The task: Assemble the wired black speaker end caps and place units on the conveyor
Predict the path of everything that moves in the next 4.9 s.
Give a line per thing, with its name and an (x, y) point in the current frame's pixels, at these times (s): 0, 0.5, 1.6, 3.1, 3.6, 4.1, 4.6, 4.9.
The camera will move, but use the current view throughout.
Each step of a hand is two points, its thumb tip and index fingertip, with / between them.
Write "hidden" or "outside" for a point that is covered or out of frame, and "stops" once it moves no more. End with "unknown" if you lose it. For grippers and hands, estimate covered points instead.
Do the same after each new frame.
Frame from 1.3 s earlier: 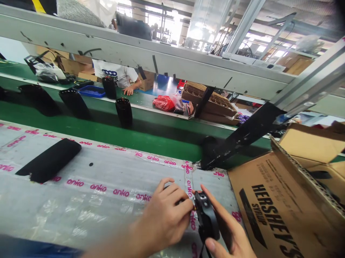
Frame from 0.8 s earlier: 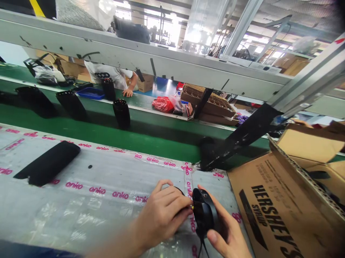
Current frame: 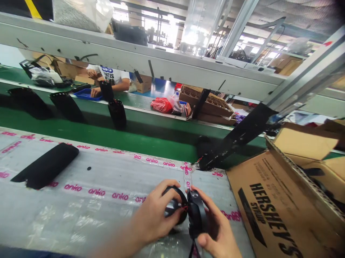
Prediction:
black cylindrical speaker body with wires: (176, 206) (172, 207) (171, 212) (174, 211) (172, 215) (167, 206) (163, 209) (165, 210)
black end cap with strap: (197, 214) (185, 211) (173, 208) (176, 207) (174, 211) (177, 207) (175, 209) (175, 209)
left hand: (178, 209)/(183, 205) (181, 211)/(184, 200) (163, 192)/(174, 190) (171, 190)/(183, 190) (163, 207)/(168, 192) (162, 221)/(172, 187) (167, 233)/(179, 186) (169, 235)/(179, 187)
right hand: (200, 241)/(192, 190) (179, 236)/(186, 191) (186, 216)/(187, 197) (188, 216)/(188, 203) (187, 221)/(189, 207) (188, 215)/(189, 202) (188, 217)/(187, 203) (187, 219)/(187, 205)

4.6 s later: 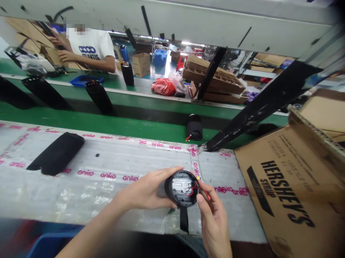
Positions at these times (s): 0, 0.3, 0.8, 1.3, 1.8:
black cylindrical speaker body with wires: (172, 188) (176, 189) (186, 192) (184, 195) (183, 196)
black end cap with strap: (184, 188) (187, 188) (191, 190) (188, 193) (187, 195)
left hand: (178, 209)/(187, 167) (179, 211)/(188, 168) (175, 174)/(188, 172) (174, 173)/(189, 175) (174, 175)/(188, 176)
right hand: (197, 195)/(196, 182) (196, 196)/(196, 184) (195, 203)/(196, 184) (186, 205)/(196, 186) (186, 209)/(199, 187)

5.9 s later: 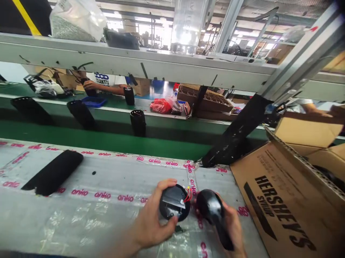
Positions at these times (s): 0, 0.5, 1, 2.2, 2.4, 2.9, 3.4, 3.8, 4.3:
black cylindrical speaker body with wires: (174, 204) (179, 200) (177, 192) (179, 206) (179, 208) (176, 202) (177, 208) stops
black end cap with strap: (210, 206) (200, 205) (204, 206) stops
left hand: (175, 216)/(175, 187) (188, 198)/(185, 188) (185, 217)/(175, 172) (177, 218)/(176, 187) (177, 219)/(177, 188) (174, 224)/(171, 182) (181, 234)/(173, 187) (180, 238)/(175, 188) (180, 246)/(174, 187)
right hand: (225, 204)/(208, 196) (205, 204)/(197, 188) (185, 212)/(189, 185) (192, 213)/(187, 191) (188, 212)/(185, 189) (182, 221)/(184, 190) (181, 217)/(186, 194) (199, 237)/(200, 230) (187, 229)/(180, 228)

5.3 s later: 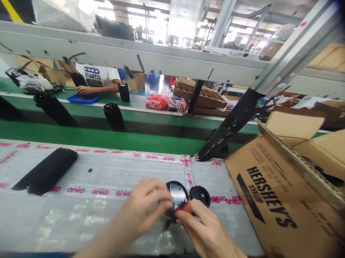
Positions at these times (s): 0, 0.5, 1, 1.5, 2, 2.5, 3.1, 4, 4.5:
left hand: (171, 198)/(174, 198) (173, 182)/(170, 187) unknown
right hand: (184, 217)/(175, 216) (184, 216)/(175, 215) (201, 201)/(202, 182) (196, 201)/(198, 182) (211, 197)/(187, 186) (210, 189)/(194, 175) (208, 197)/(195, 178) (194, 205)/(193, 179) (195, 205)/(191, 180)

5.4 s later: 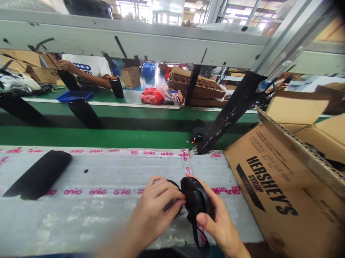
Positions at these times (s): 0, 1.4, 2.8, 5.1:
black cylindrical speaker body with wires: (172, 198) (168, 208) (170, 200) (134, 116)
black end cap with strap: (196, 201) (171, 203) (174, 196) (132, 106)
left hand: (181, 196)/(185, 200) (154, 189)/(168, 181) (162, 189)/(177, 181) (168, 135)/(182, 126)
right hand: (196, 216)/(189, 178) (183, 200)/(182, 185) (178, 220)/(183, 191) outside

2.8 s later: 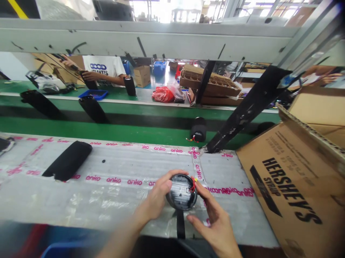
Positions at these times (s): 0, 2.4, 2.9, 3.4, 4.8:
black cylindrical speaker body with wires: (178, 194) (144, 113) stops
black end cap with strap: (182, 191) (142, 103) stops
black cylindrical speaker body with wires: (198, 130) (198, 130) (192, 126) (175, 176) (178, 184)
black end cap with strap: hidden hidden hidden (224, 223) (202, 184)
left hand: (174, 180)/(188, 175) (178, 132)/(193, 123) (190, 135)/(187, 120) (185, 188)/(169, 160) (179, 180)/(181, 171)
right hand: (187, 211)/(193, 185) outside unknown

